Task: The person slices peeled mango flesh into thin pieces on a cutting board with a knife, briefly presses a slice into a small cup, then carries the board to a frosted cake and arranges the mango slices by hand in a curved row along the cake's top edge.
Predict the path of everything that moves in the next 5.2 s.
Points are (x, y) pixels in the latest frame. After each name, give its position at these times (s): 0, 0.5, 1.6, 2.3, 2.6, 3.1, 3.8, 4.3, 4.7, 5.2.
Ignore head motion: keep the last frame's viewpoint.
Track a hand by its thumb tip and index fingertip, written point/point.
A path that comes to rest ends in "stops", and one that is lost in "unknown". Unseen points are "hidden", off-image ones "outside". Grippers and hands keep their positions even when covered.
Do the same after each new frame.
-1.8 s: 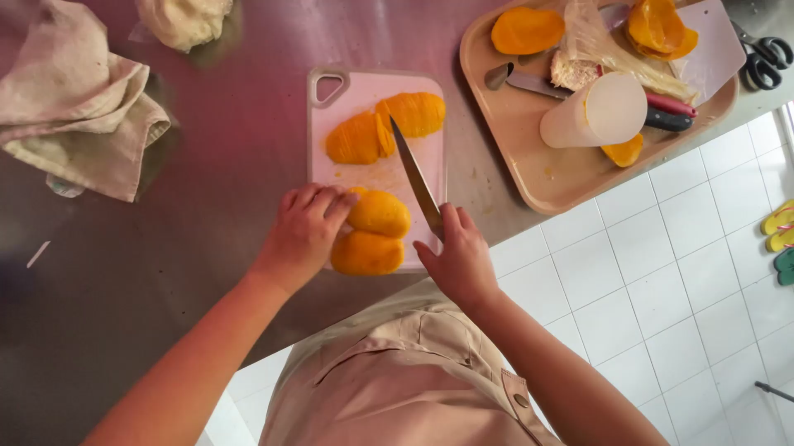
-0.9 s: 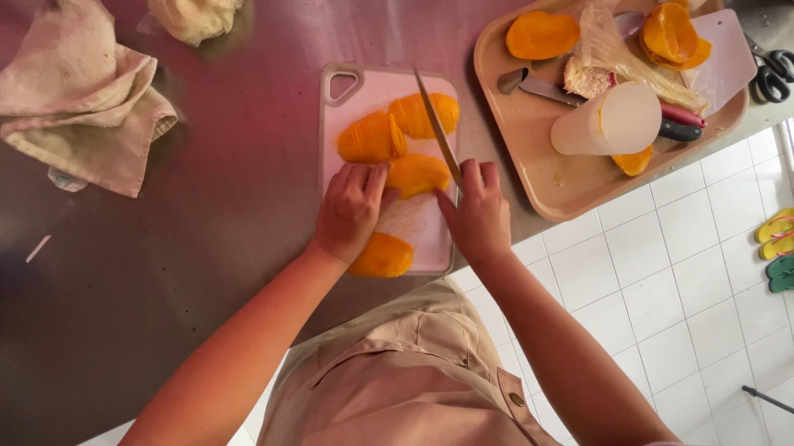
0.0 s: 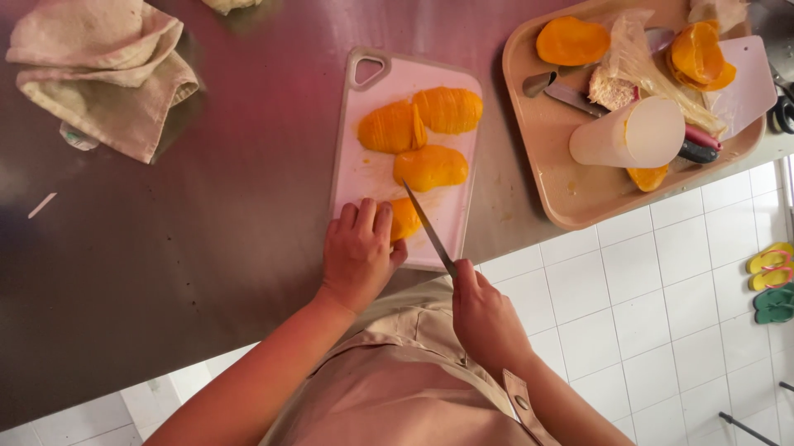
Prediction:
kitchen knife: (440, 250) (422, 227) (427, 244) (442, 264) (427, 253) (429, 251) (447, 284) (425, 251) (425, 255) (426, 257)
right hand: (458, 286)/(458, 274) (443, 266)/(439, 250) (450, 282)/(449, 270) (463, 305)/(468, 301) (451, 287)/(451, 283) (453, 291)/(454, 284) (466, 321)/(472, 314) (445, 288)/(449, 280) (445, 294)/(447, 281) (447, 294)/(451, 288)

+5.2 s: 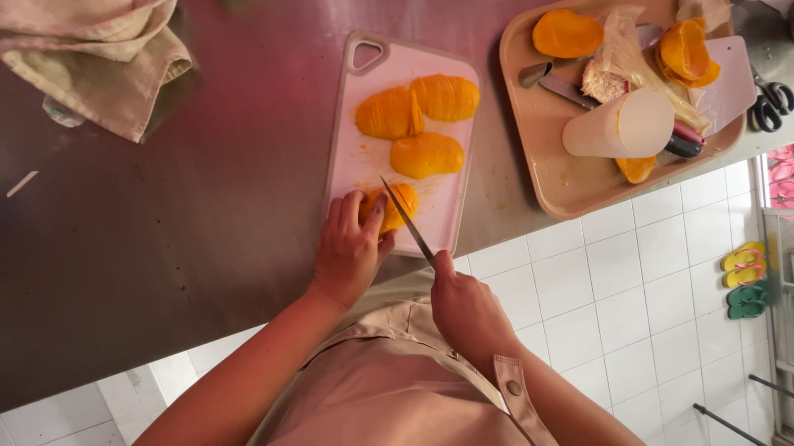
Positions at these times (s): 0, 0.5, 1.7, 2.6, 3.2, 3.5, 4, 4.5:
kitchen knife: (422, 244) (399, 208) (411, 237) (393, 211) (426, 255) (409, 240) (437, 285) (412, 250)
left hand: (390, 238)/(382, 194) (388, 234)/(380, 194) (387, 236)/(375, 195) (385, 238)/(374, 200) (385, 240)/(373, 199) (381, 240)/(372, 201) (384, 238)/(370, 198) (380, 242)/(369, 206)
right hand: (442, 280)/(446, 275) (418, 255)/(423, 242) (429, 274)/(432, 261) (409, 250)/(415, 237) (444, 293)/(452, 289) (427, 277)/(432, 266) (455, 318)/(463, 313) (431, 287)/(437, 280)

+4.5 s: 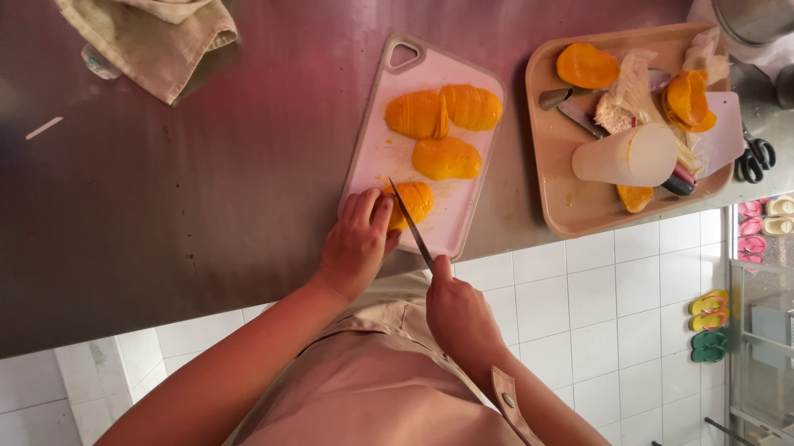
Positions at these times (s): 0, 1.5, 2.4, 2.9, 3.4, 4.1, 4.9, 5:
kitchen knife: (422, 247) (415, 241) (412, 235) (438, 282) (415, 244) (428, 262) (432, 280) (440, 284)
right hand: (437, 284)/(443, 279) (430, 280)/(436, 264) (427, 280)/(434, 267) (452, 317)/(460, 311) (430, 285)/(438, 275) (442, 299)/(451, 295) (448, 313)/(455, 305) (453, 318)/(461, 314)

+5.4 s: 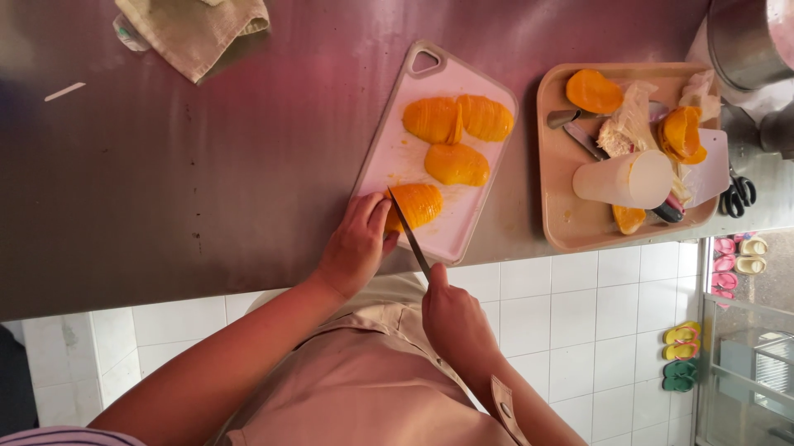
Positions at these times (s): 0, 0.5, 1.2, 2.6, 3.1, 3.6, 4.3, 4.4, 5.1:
kitchen knife: (419, 255) (428, 280) (415, 252) (400, 228) (455, 282) (456, 286) (410, 262) (408, 260) (405, 256)
peeled yellow mango half: (457, 164) (457, 164) (457, 164) (457, 164) (457, 164) (457, 164) (464, 173) (465, 174) (433, 165)
left hand: (392, 235)/(387, 199) (394, 234)/(387, 199) (391, 237)/(387, 202) (387, 237)/(385, 204) (391, 229)/(392, 194) (439, 193)/(449, 165) (466, 179)/(476, 164) (467, 185)/(480, 170) (433, 177)/(449, 162)
right hand: (430, 291)/(439, 287) (440, 314)/(446, 305) (430, 295)/(435, 286) (411, 270)/(417, 256) (463, 318)/(471, 315) (465, 316)/(472, 314) (431, 305)/(432, 287) stops

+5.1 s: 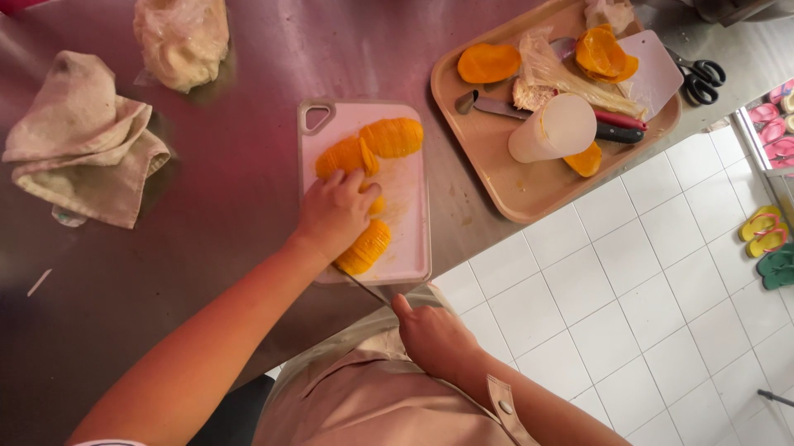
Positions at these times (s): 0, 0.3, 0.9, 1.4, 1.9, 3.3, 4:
kitchen knife: (375, 294) (394, 280) (405, 263) (376, 238) (410, 275) (372, 243) (388, 263)
peeled yellow mango half: (361, 203) (332, 208) (351, 244) stops
peeled orange mango half: (362, 247) (375, 233) (396, 213) stops
left hand: (366, 214)/(374, 194) (334, 219)/(338, 191) (352, 270)/(357, 227) (350, 270)/(350, 231) (352, 267)/(351, 233) (351, 267)/(344, 233) (351, 268)/(341, 235)
right hand: (411, 327)/(408, 312) (424, 310)/(421, 294) (425, 291)/(431, 285) (398, 271)/(401, 258) (430, 307)/(437, 298) (392, 275)/(398, 262) (412, 296)/(418, 285)

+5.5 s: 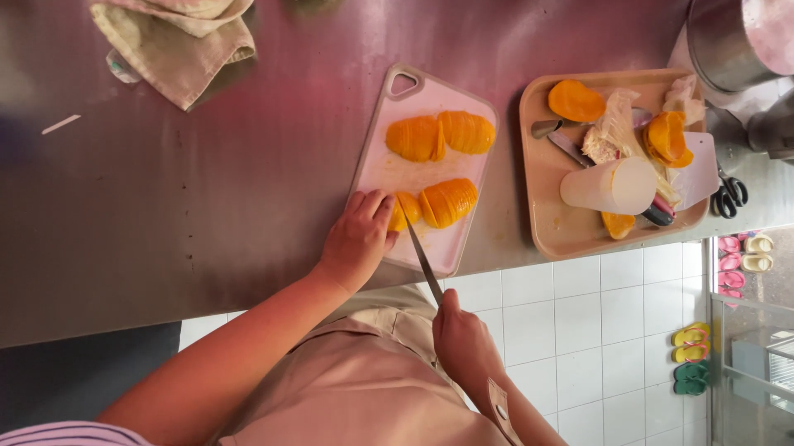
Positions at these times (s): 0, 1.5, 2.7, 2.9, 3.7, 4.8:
kitchen knife: (429, 275) (404, 228) (425, 278) (409, 254) (411, 261) (397, 239)
left hand: (393, 237)/(390, 199) (387, 240)/(385, 201) (382, 243)/(381, 206) (379, 243)/(378, 205) stops
right hand: (439, 312)/(448, 310) (414, 266)/(422, 253) (433, 312)/(443, 308) (421, 291)/(431, 286) (422, 299)/(432, 293) (407, 275)/(415, 265)

